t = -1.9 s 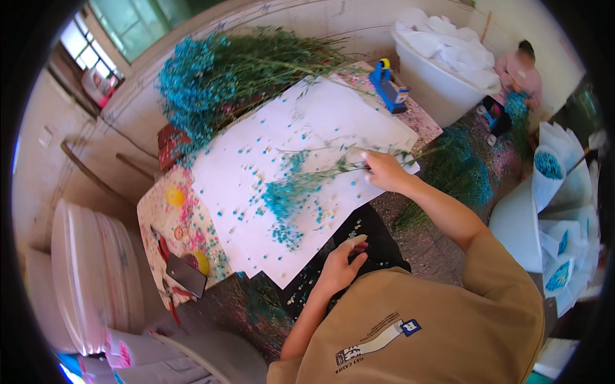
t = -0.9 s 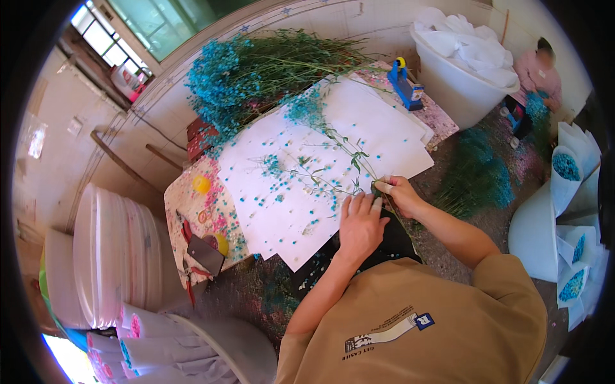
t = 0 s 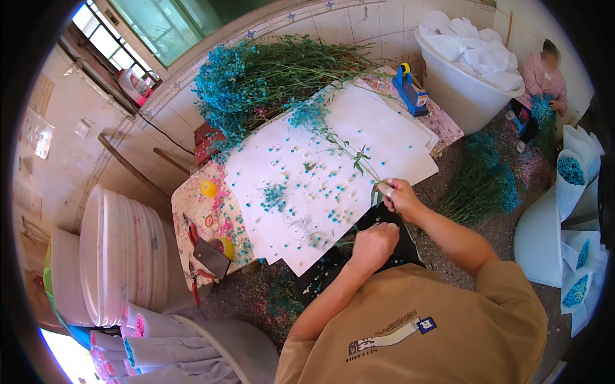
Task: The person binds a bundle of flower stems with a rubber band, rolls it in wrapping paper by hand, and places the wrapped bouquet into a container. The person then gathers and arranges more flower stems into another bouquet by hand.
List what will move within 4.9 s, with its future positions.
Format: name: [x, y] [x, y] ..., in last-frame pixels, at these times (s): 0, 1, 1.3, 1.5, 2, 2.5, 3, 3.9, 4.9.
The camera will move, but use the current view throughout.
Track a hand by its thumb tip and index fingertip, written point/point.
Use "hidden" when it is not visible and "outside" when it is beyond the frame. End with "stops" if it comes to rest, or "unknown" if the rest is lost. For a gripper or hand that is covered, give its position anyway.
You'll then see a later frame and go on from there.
small sprig of blue flowers: [341, 146] [386, 181] [378, 193] [380, 198] [387, 216] [452, 37] hidden hidden hidden
large bunch of blue flowers: [476, 175] [476, 175] [476, 175] [476, 175] [476, 175] [476, 175] [476, 175] [476, 175] [504, 160]
left hand: [398, 231]/[391, 236] [362, 176]/[372, 177] [377, 194]/[380, 179] [387, 201]/[378, 180] [388, 238]/[381, 209] [341, 234]/[344, 220] [320, 239]/[323, 222] [385, 164]/[380, 169] [390, 167]/[385, 171]
right hand: [381, 185]/[378, 190] [452, 262]/[449, 251] [458, 260]/[457, 253] [455, 249]/[450, 241] [395, 239]/[391, 214] [469, 36]/[468, 5] [242, 142]/[236, 134] [418, 234]/[417, 240] [498, 167]/[494, 168]

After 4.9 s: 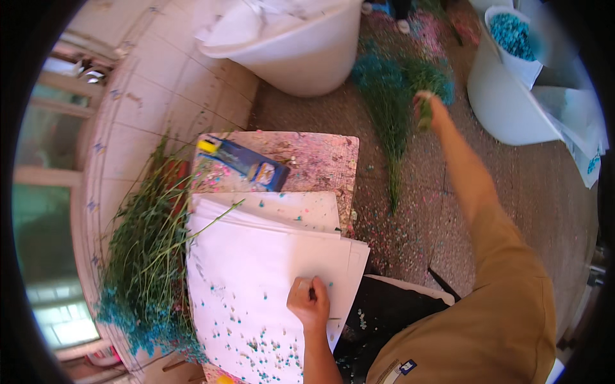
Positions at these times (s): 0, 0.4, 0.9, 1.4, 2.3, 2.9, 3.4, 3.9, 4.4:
large bunch of blue flowers: [426, 84] outside [167, 150] [284, 313] [277, 328] [299, 348] [300, 351] [300, 351] [287, 346]
left hand: [317, 278]/[317, 290] [324, 276]/[322, 276] [409, 361]/[409, 352] [304, 361]/[273, 364] outside/[320, 365] outside/[316, 378] outside unknown

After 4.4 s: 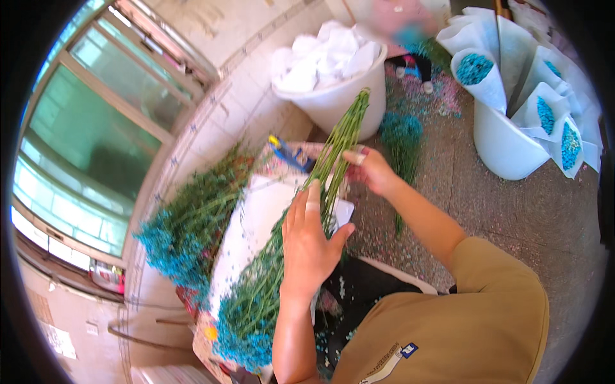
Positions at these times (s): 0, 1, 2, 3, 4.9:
large bunch of blue flowers: [283, 250] [298, 243] [256, 265] [113, 200] [200, 219]
rubber band: [362, 101] [401, 65] [420, 126] [306, 238] hidden
left hand: [346, 227]/[315, 183] [342, 197]/[323, 171] [290, 185]/[268, 168] [173, 117]/[163, 98] [238, 356]/[228, 351]
right hand: [347, 153]/[344, 152] [412, 74]/[409, 61] [418, 128]/[420, 130] [316, 240]/[316, 238] [319, 303]/[318, 303]

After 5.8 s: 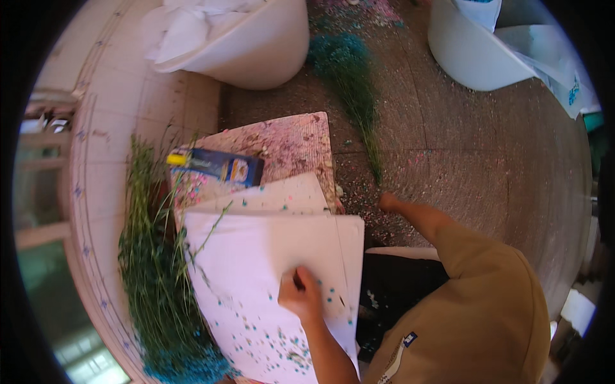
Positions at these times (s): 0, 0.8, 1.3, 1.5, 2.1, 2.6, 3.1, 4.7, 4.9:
bunch of blue flowers: [354, 91] [354, 91] [372, 25] [402, 71] [436, 131] [430, 123] hidden [293, 369] outside
white wrapping paper sheet: [274, 293] [274, 293] [274, 293] [274, 293] [274, 293] [217, 361] [267, 281] [290, 315] [290, 315]
left hand: [304, 263]/[305, 266] [311, 274]/[313, 280] [308, 253]/[310, 257] [334, 274]/[316, 268] [367, 340]/[348, 343] outside [353, 325]/[339, 321] [332, 378]/[323, 349] [338, 369]/[327, 351]
right hand: [389, 205]/[390, 206] [360, 135]/[357, 139] [409, 8]/[406, 13] [424, 17]/[416, 20] [435, 38]/[433, 43] [439, 25]/[437, 27] unknown

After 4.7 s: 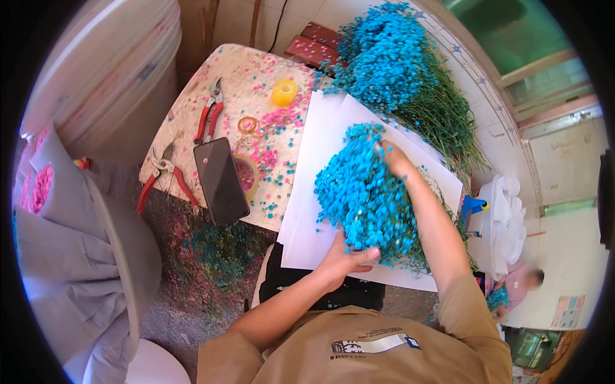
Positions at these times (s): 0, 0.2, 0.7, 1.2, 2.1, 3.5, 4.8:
bunch of blue flowers: [389, 202] [386, 221] [391, 221] [386, 221] [386, 221] [386, 229] [386, 224]
left hand: [380, 250]/[360, 227] [377, 255]/[370, 236] [347, 269]/[347, 261] [327, 224]/[328, 217] [330, 227]/[330, 220] [346, 193]/[335, 192] [369, 269]/[348, 241]
right hand: [373, 145]/[378, 151] [374, 214]/[376, 172] [385, 225]/[377, 175] [379, 228]/[372, 178] [376, 228]/[370, 173] [363, 224]/[362, 176] [398, 204]/[385, 172]

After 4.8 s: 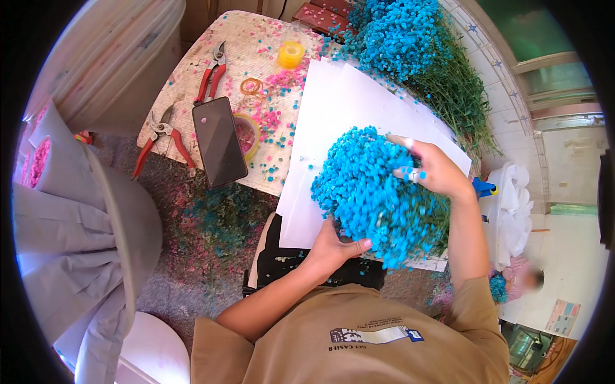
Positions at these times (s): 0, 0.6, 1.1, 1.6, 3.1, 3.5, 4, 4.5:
bunch of blue flowers: [389, 197] [396, 190] [394, 199] [397, 208] [440, 219] [430, 206] [420, 190] [404, 214]
white wrapping paper sheet: [365, 163] [365, 163] [365, 163] [373, 165] [386, 208] [380, 190] [371, 175] [366, 216]
left hand: [370, 241]/[349, 211] [384, 209]/[364, 193] [353, 228]/[351, 220] [359, 263]/[361, 252] [347, 197]/[335, 183] [362, 217]/[399, 174] [348, 182]/[390, 141] [337, 215]/[383, 191]
right hand: [402, 174]/[390, 139] [366, 134]/[373, 138] [376, 203]/[379, 172] [371, 212]/[375, 181] [397, 248]/[410, 211] [387, 219]/[385, 180] [415, 218]/[409, 162] [395, 242]/[396, 210]

